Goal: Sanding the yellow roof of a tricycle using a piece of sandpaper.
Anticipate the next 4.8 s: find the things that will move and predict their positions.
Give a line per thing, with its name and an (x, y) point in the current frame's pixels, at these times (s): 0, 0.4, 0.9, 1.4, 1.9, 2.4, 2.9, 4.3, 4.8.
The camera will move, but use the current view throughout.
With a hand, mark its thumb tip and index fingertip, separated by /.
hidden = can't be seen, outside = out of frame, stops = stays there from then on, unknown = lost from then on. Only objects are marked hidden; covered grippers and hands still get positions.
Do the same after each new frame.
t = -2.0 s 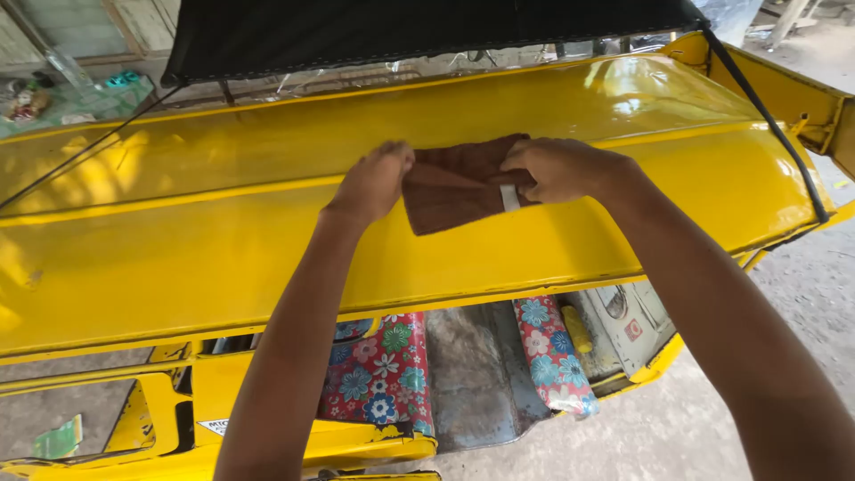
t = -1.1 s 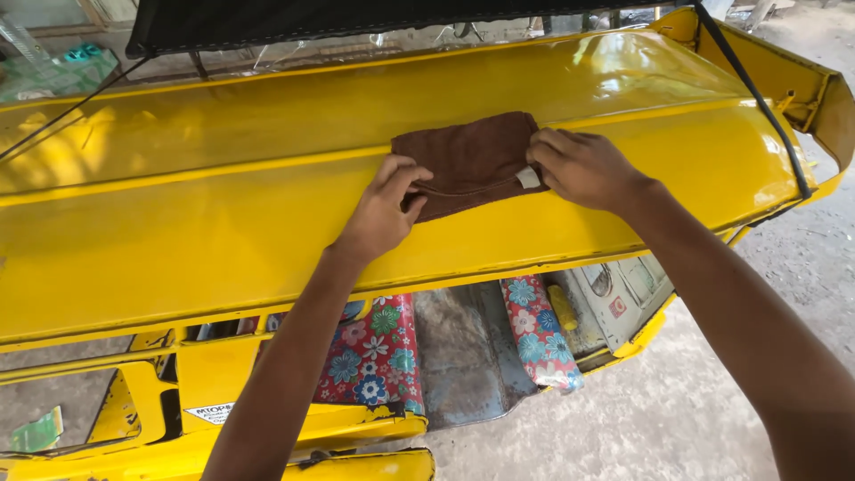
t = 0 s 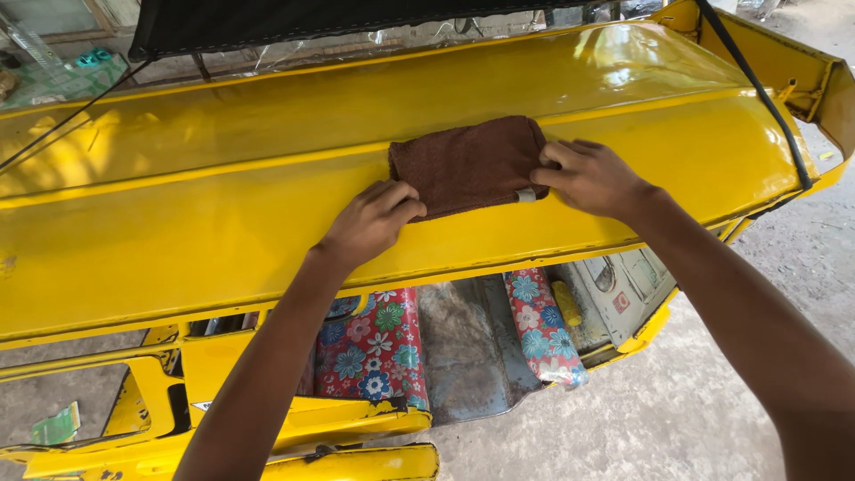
brown folded sanding cloth: (469, 167) (474, 170) (470, 165) (466, 167) (466, 162) (473, 162) (469, 159) (434, 162) (364, 229)
left hand: (400, 213)/(417, 212) (406, 191)/(418, 187) (401, 133)/(390, 122) (388, 148)/(386, 139) (455, 158)/(447, 127) (466, 153)/(450, 118) (459, 157)/(452, 127) (423, 158)/(417, 130) (349, 230)/(343, 197)
right hand: (559, 185)/(542, 180) (529, 151)/(520, 143) (459, 149)/(454, 128) (453, 154)/(457, 127) (466, 151)/(462, 128) (485, 138)/(502, 107) (467, 153)/(463, 123) (428, 153)/(428, 125) (355, 228)/(355, 192)

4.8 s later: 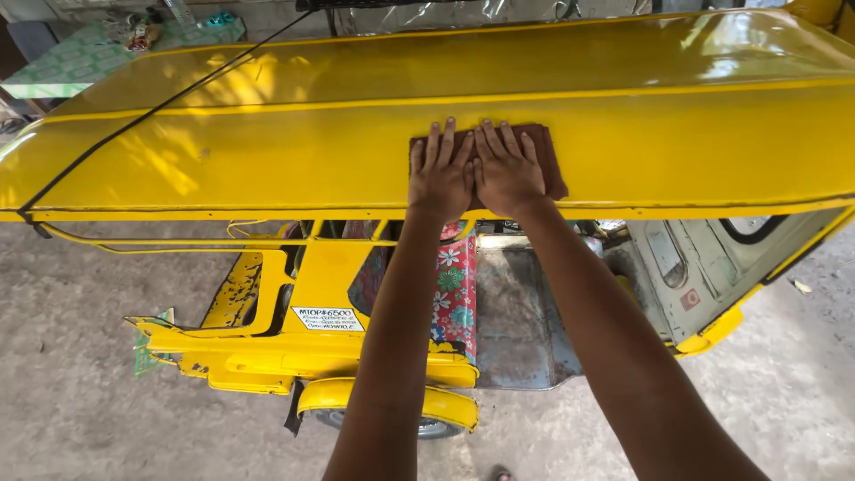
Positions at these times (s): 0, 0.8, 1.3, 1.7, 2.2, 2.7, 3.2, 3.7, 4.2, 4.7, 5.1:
brown folded sanding cloth: (482, 166) (417, 80) (356, 110) (252, 164) (234, 112) (234, 82) (203, 108) (165, 164) (253, 131) (356, 87) (351, 93)
left hand: (470, 165)/(469, 133) (403, 69)/(403, 60) (343, 103)/(345, 83) (236, 162)/(239, 129) (221, 108)/(227, 88) (216, 78)/(225, 57) (189, 105)/(195, 86) (156, 170)/(157, 133) (239, 130)/(250, 105) (340, 79)/(353, 62) (332, 87)/(345, 70)
right hand: (476, 163)/(479, 131) (408, 64)/(411, 49) (345, 101)/(356, 82) (243, 158)/(255, 131) (213, 100)/(231, 84) (218, 71)/(238, 60) (185, 100)/(203, 79) (152, 161)/(166, 132) (241, 125)/(255, 100) (343, 77)/(361, 57) (339, 85)/(358, 67)

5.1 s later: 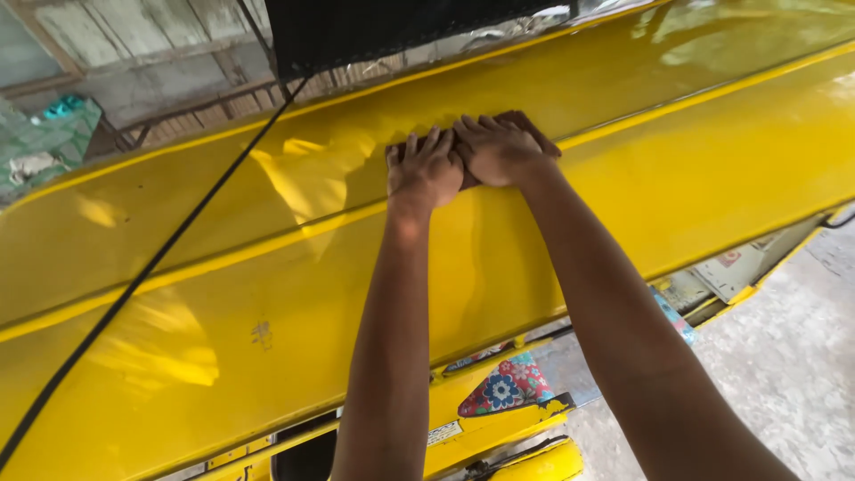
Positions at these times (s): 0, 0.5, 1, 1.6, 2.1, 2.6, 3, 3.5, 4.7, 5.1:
brown folded sanding cloth: (470, 154) (537, 235) (589, 268) (624, 103) (640, 102) (707, 200) (722, 201) (741, 84) outside outside
left hand: (454, 155)/(448, 129) (525, 243)/(522, 199) (580, 275)/(579, 228) (621, 99)/(608, 74) (634, 102)/(619, 79) (698, 213)/(693, 167) (713, 212)/(709, 166) (748, 82)/(726, 57) outside outside
right hand: (457, 149)/(459, 120) (531, 237)/(537, 188) (583, 269)/(594, 217) (617, 98)/(612, 72) (635, 101)/(626, 75) (709, 202)/(704, 154) (724, 197)/(719, 152) (744, 73)/(723, 55) outside outside

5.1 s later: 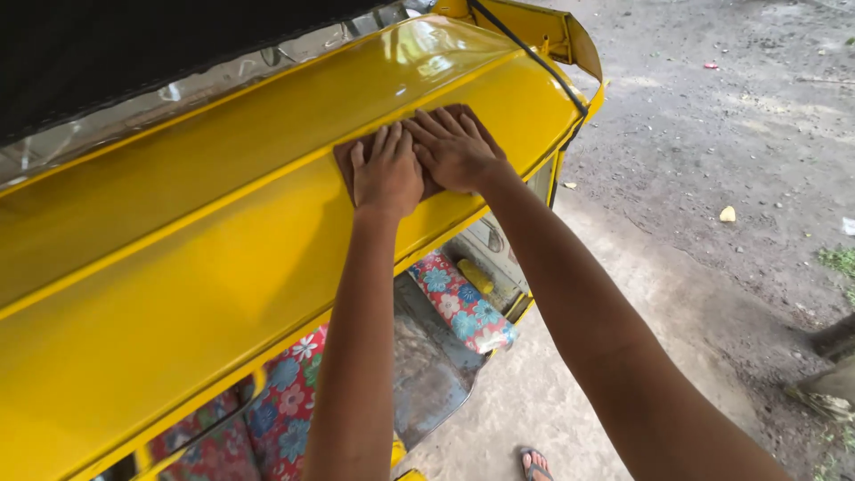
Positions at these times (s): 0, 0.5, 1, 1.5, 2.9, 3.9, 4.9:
brown folded sanding cloth: (418, 159) (435, 84) (436, 90) (457, 130) (404, 44) (329, 140) (297, 97)
left hand: (413, 157)/(405, 130) (431, 74)/(417, 62) (430, 86)/(416, 73) (455, 131)/(442, 107) (403, 36)/(389, 25) (320, 137)/(309, 118) (290, 96)/(278, 82)
right hand: (415, 151)/(406, 120) (434, 76)/(420, 67) (435, 81)/(422, 66) (458, 127)/(445, 98) (399, 36)/(389, 26) (324, 136)/(312, 117) (291, 90)/(282, 76)

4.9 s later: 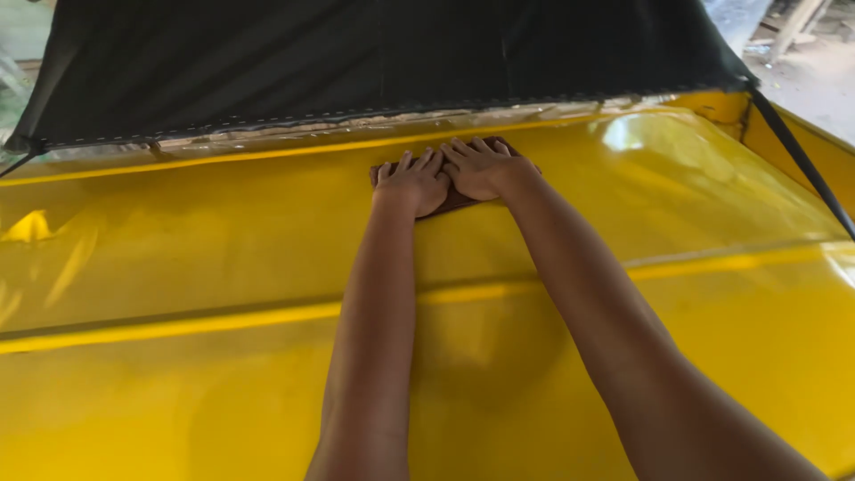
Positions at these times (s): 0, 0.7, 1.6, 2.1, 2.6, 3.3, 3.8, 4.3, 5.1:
brown folded sanding cloth: (452, 179) (421, 218) (337, 291) (351, 168) (311, 207) (200, 406) (213, 302) (262, 195) (243, 212)
left hand: (443, 178)/(438, 151) (405, 217)/(407, 187) (314, 294)/(326, 251) (338, 171)/(341, 147) (296, 209)/(303, 180) (164, 420)/(185, 358) (186, 308)/(212, 263) (242, 197)/(253, 171) (224, 222)/(231, 188)
right hand: (448, 172)/(446, 146) (409, 214)/(420, 183) (308, 297)/(334, 254) (339, 166)/(353, 139) (291, 211)/(308, 176) (173, 415)/(209, 348) (188, 307)/(219, 261) (245, 190)/(262, 165) (223, 211)/(242, 182)

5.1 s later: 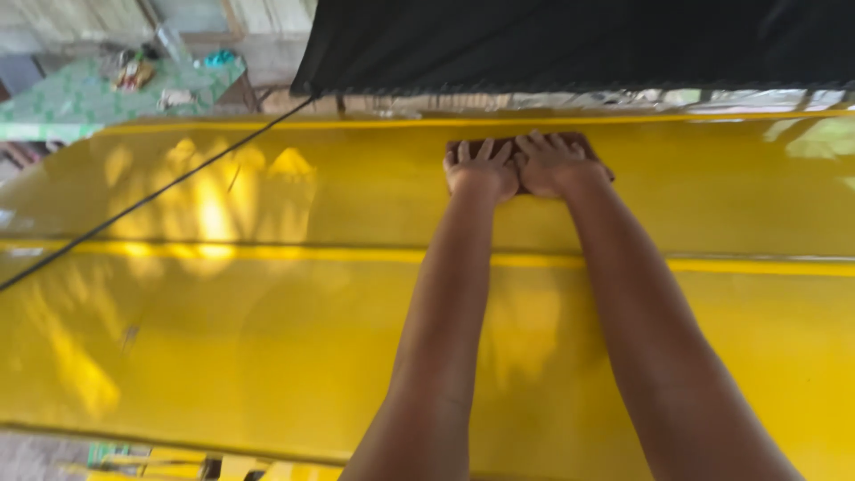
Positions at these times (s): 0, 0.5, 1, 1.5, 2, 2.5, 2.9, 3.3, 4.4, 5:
brown folded sanding cloth: (524, 164) (474, 248) (411, 370) (403, 307) (411, 174) (392, 196) (328, 282) (278, 318) (256, 171) (197, 294)
left hand: (512, 171)/(509, 141) (450, 257)/(460, 221) (384, 386)/(398, 329) (380, 314)/(395, 271) (398, 179)/(401, 151) (375, 200)/(381, 170) (303, 292)/(318, 251) (255, 331)/(267, 280) (232, 173)/(241, 149) (173, 305)/(194, 258)
right hand: (515, 160)/(520, 137) (461, 247)/(478, 211) (396, 375)/(422, 321) (387, 305)/(407, 261) (399, 171)/(412, 146) (374, 197)/(389, 164) (307, 290)/(331, 253) (251, 325)/(285, 273) (243, 167)/(262, 147) (167, 304)/(202, 258)

